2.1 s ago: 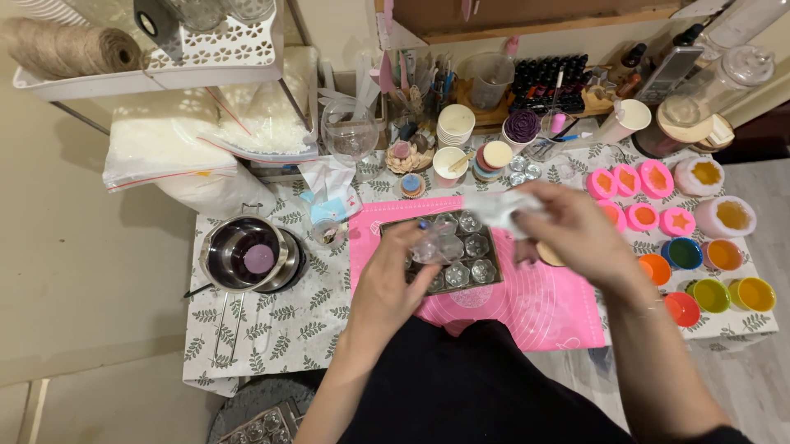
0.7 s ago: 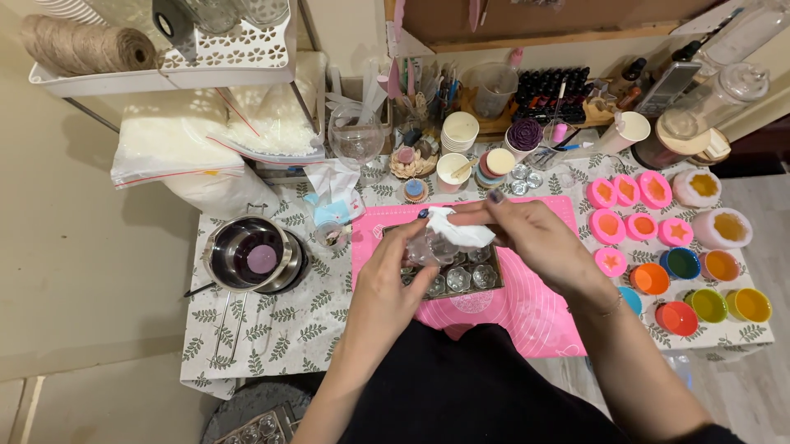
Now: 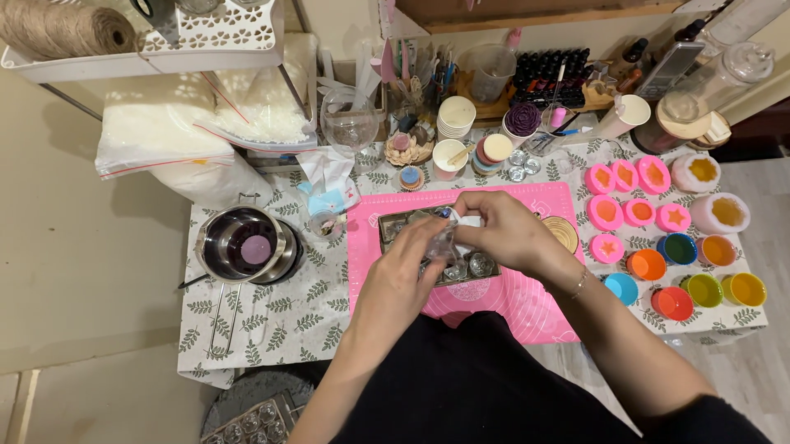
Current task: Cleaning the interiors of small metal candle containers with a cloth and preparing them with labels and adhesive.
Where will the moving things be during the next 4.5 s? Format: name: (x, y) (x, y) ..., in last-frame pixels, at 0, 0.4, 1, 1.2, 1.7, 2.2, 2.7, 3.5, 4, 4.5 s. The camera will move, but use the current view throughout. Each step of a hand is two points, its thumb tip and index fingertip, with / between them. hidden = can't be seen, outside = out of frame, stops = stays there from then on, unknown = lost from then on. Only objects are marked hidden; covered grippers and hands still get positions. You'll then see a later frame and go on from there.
small clear faceted candle cup: (438, 239) (433, 235) (438, 235) (450, 242) (449, 245) (439, 250) (429, 239) (393, 232) stops
crumpled white wipe: (467, 227) (490, 206) (455, 230) (467, 231) (470, 235) (465, 242) (452, 222) (521, 262) (530, 260) (480, 261)
left hand: (444, 260)/(440, 222) (435, 252)/(419, 209) (440, 253)/(436, 206) (445, 262)/(449, 218) (447, 269)/(447, 221) (441, 255)/(439, 218) (433, 256)/(432, 212) (407, 245)/(395, 216) (411, 246)/(379, 223) (476, 272)/(472, 246)
right hand: (450, 236)/(460, 233) (507, 211)/(488, 199) (459, 235)/(453, 226) (456, 241)/(465, 233) (478, 245)/(475, 230) (480, 246)/(464, 257) (452, 239)/(451, 226) (537, 269)/(524, 271) (545, 265)/(540, 271) (490, 264)/(482, 265)

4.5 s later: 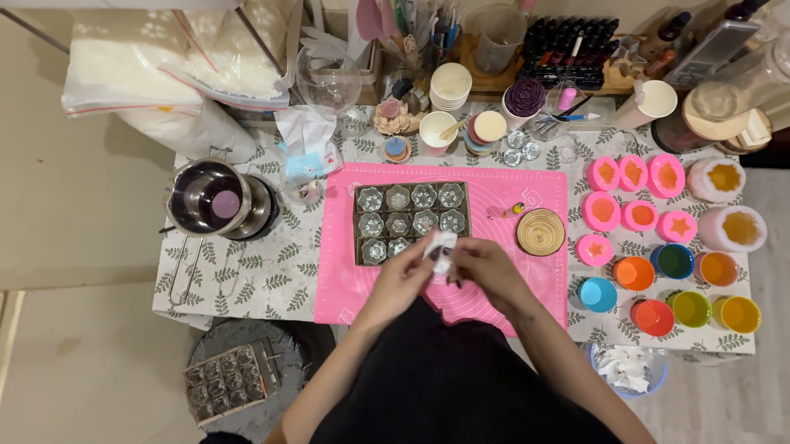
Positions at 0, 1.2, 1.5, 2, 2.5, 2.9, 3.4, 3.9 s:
crumpled white wipe: (441, 250) (335, 272) (318, 267) (328, 238) (335, 223) (326, 214) (333, 203) (342, 205)
small glue tube with yellow cap: (515, 210) (521, 207) (451, 232) (431, 215) (420, 200) stops
left hand: (432, 263)/(434, 234) (351, 265)/(351, 271) (332, 253)/(337, 262) (342, 228)/(344, 234) (348, 214)/(345, 214) (337, 204)/(334, 205) (346, 192)/(343, 192) (357, 195)/(352, 199)
right hand: (452, 255)/(444, 255) (507, 214)/(508, 218) (477, 214)/(448, 241) (436, 225)/(437, 207) (431, 191)/(419, 206) (425, 204)/(417, 214) (425, 204)/(418, 212) (428, 200)/(422, 209)

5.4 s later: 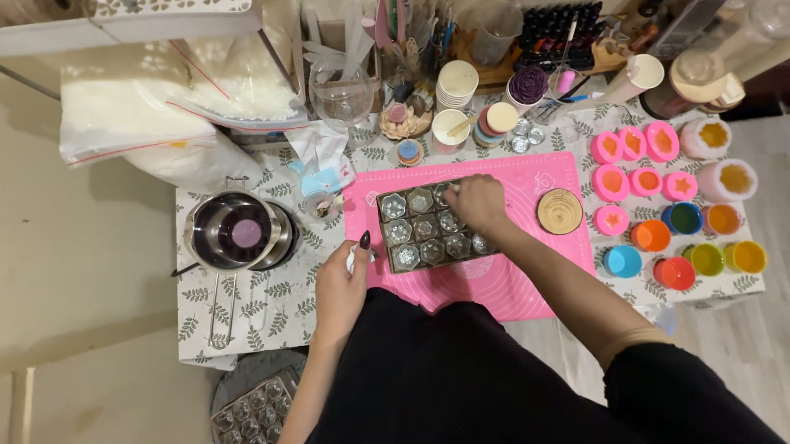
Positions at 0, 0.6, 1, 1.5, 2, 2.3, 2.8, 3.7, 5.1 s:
crumpled white wipe: (353, 258) (338, 276) (343, 275) (341, 281) (360, 271) (360, 276) (356, 280) (357, 283) (352, 286)
small glue tube with yellow cap: (453, 187) (451, 187) (455, 190) (482, 194) hidden hidden hidden hidden (454, 217)
left hand: (364, 245)/(365, 249) (350, 264)/(351, 271) (351, 263)/(352, 266) (349, 267)/(349, 272) (368, 259)/(367, 261) (371, 263)/(368, 264) (364, 268)/(359, 264) (367, 269)/(363, 269) (359, 274)/(356, 271)
right hand: (447, 191)/(468, 196) (447, 192)/(468, 195) (448, 192)/(471, 195) (473, 192)/(491, 197) (483, 186)/(511, 191) (479, 184)/(505, 186) (483, 179)/(507, 186) (480, 174)/(503, 182) (443, 218)/(472, 227)

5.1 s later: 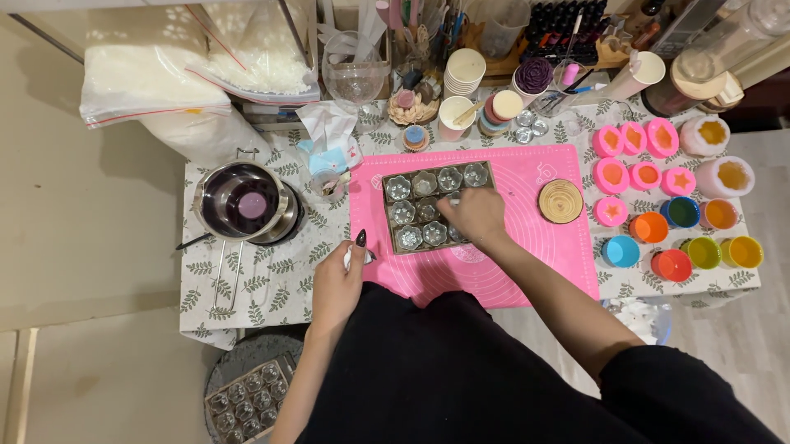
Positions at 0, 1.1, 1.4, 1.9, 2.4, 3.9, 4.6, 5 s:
crumpled white wipe: (353, 258) (327, 255) (330, 257) (318, 273) (325, 267) (394, 242) (474, 223) (555, 195)
small glue tube with yellow cap: (453, 201) (447, 211) (416, 207) hidden hidden (541, 222) (562, 157) (567, 157)
left hand: (360, 245)/(357, 245) (313, 242)/(332, 258) (318, 245)/(332, 261) (304, 261)/(326, 271) (313, 247)/(331, 264) (403, 243)/(399, 231) (473, 209)/(482, 232) (524, 187)/(538, 199)
right hand: (443, 201)/(470, 212) (436, 206)/(452, 219) (405, 206)/(431, 215) (408, 205)/(432, 214) (428, 203)/(449, 216) (529, 227)/(533, 226) (555, 172)/(588, 152) (559, 216)/(564, 180)

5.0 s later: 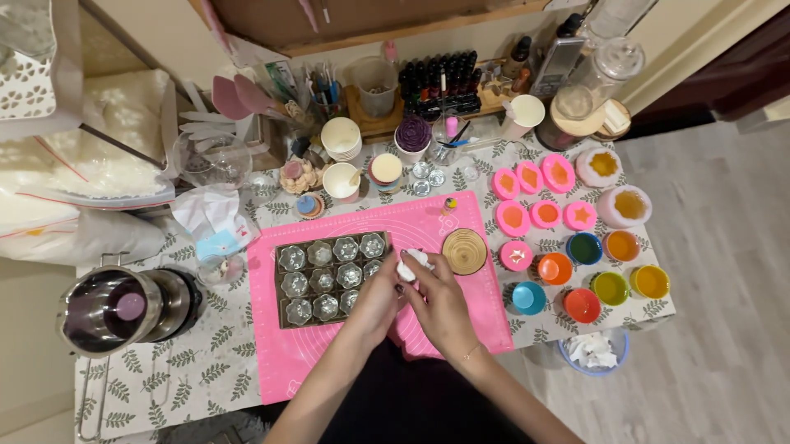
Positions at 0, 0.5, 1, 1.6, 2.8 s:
crumpled white wipe: (412, 263) (446, 259) (443, 262) (410, 284) outside
left hand: (391, 254)/(413, 261) (387, 284)/(404, 282) (315, 290)/(330, 277) (403, 281)/(401, 255) (479, 316)/(475, 286)
right hand: (404, 291)/(403, 255) (445, 258)/(453, 265) (446, 251)/(444, 258) (414, 278)/(405, 268) (576, 440)/(560, 417)

